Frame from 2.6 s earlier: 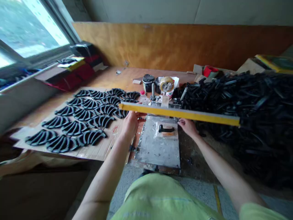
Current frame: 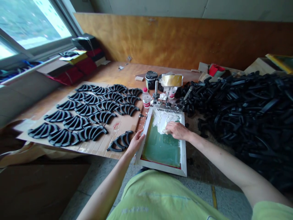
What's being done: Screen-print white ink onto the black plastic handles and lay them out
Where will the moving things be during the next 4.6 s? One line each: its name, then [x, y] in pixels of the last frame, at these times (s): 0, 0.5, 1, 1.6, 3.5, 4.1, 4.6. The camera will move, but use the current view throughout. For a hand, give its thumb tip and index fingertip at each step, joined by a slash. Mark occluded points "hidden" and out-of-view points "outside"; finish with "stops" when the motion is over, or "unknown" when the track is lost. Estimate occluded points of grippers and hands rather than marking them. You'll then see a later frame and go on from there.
screen-printing frame with green mesh: [163, 141] [164, 141] [174, 111] stops
small squeegee: [167, 130] [165, 118] [168, 102] stops
black plastic handle: hidden hidden [168, 128] [133, 146] hidden hidden hidden
bunch of black plastic handles: [124, 141] [124, 141] [120, 141] [118, 142] hidden [120, 122] [120, 122]
left hand: [145, 135]/[144, 131] [144, 134]/[143, 129] [136, 101]/[144, 104] [125, 144]/[131, 149] [121, 134]/[119, 134] [132, 138]/[129, 137] [134, 135]/[132, 134]
right hand: [170, 130]/[167, 132] [165, 121]/[162, 115] [181, 122]/[180, 121] [134, 149]/[132, 146] unknown

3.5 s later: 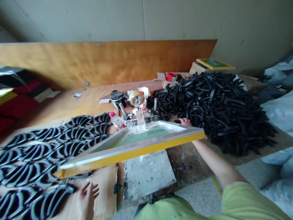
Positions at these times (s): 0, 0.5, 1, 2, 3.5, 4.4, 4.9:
screen-printing frame with green mesh: [140, 139] [140, 139] [140, 139] [147, 157] [148, 154] [146, 130] [146, 130]
black plastic handle: hidden [182, 126] [181, 130] hidden hidden [101, 181] [101, 193]
black plastic handle: hidden hidden hidden hidden hidden [173, 130] [152, 144]
left hand: [95, 182]/[92, 182] [112, 180]/[109, 179] [111, 177]/[110, 175] [102, 159]/[115, 152] [101, 157]/[114, 152] [106, 178]/[106, 191] [101, 160]/[105, 165]

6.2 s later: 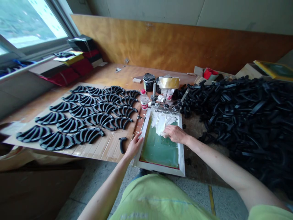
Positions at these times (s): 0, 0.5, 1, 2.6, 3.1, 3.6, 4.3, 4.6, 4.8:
screen-printing frame with green mesh: [161, 142] [162, 142] [173, 111] [175, 112] stops
small squeegee: [165, 133] [163, 122] [166, 102] [166, 102] [166, 102] [166, 102] hidden hidden hidden
black plastic handle: hidden hidden [166, 129] hidden hidden hidden [144, 145] stops
white wiping cloth: hidden hidden hidden hidden [193, 118] [166, 136] [149, 150] [147, 140] [146, 142]
left hand: [143, 138]/[142, 133] [143, 137]/[141, 131] [140, 106]/[144, 105] unknown
right hand: [168, 133]/[165, 134] [163, 124]/[160, 119] [179, 122]/[179, 120] unknown

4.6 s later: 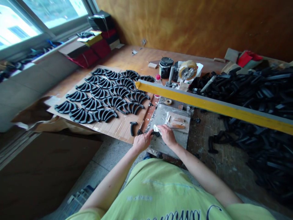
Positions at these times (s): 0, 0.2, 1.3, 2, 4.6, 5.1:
white wiping cloth: [156, 128] [155, 130] [157, 129] [160, 120] hidden hidden
right hand: [161, 129]/[157, 128] [161, 135]/[155, 131] [157, 134]/[156, 127] [159, 125]/[159, 120] [201, 97]/[199, 94] [201, 106]/[197, 101]

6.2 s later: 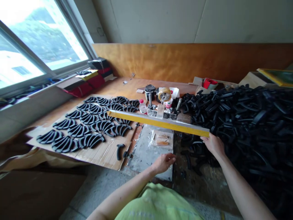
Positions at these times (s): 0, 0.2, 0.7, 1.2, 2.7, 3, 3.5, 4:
screen-printing frame with green mesh: [158, 122] [158, 122] [158, 122] [152, 145] [152, 149] [149, 143] [153, 122] [153, 122]
small squeegee: [160, 111] [160, 111] [160, 111] [160, 111] [147, 134] [149, 113] stops
black plastic handle: [173, 137] [166, 139] [156, 137] hidden hidden hidden [149, 140] [121, 146]
left hand: [175, 159]/[176, 158] [160, 157]/[163, 158] [131, 134]/[135, 133] [128, 132]/[135, 132] [135, 143]/[137, 139] [129, 130]/[134, 130] [144, 140]/[149, 144] [123, 149]/[123, 153]
right hand: [200, 138]/[199, 134] [172, 141]/[170, 138] [156, 141]/[156, 133] [180, 130]/[179, 126] [157, 137]/[154, 135] [173, 118]/[172, 114] [154, 147]/[152, 144] [186, 159]/[189, 158]

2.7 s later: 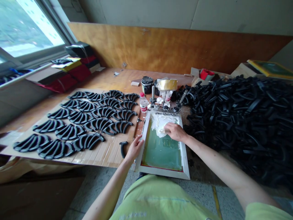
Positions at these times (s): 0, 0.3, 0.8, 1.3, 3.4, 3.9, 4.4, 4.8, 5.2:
screen-printing frame with green mesh: [163, 144] [167, 139] [175, 118] [175, 118] [166, 144] [171, 118] [168, 133] [163, 143] [161, 143]
small squeegee: [164, 130] [166, 107] [166, 107] [166, 107] [166, 107] [166, 107] [166, 107] [163, 114] [163, 121]
black plastic handle: hidden hidden [158, 136] [127, 145] hidden hidden hidden [123, 148] [123, 148]
black plastic handle: hidden hidden hidden [189, 144] hidden [165, 132] hidden hidden hidden
left hand: [144, 140]/[143, 135] [139, 127]/[143, 127] [154, 136]/[158, 139] [130, 147]/[130, 151] [137, 128]/[142, 132] [138, 109]/[143, 110] [138, 121]/[142, 124] [144, 139]/[142, 134] [145, 140]/[143, 136]
right hand: [165, 131]/[161, 129] [179, 111]/[177, 107] [162, 141]/[161, 139] [191, 148]/[193, 147] [190, 117]/[189, 117] [170, 130]/[168, 127] unknown

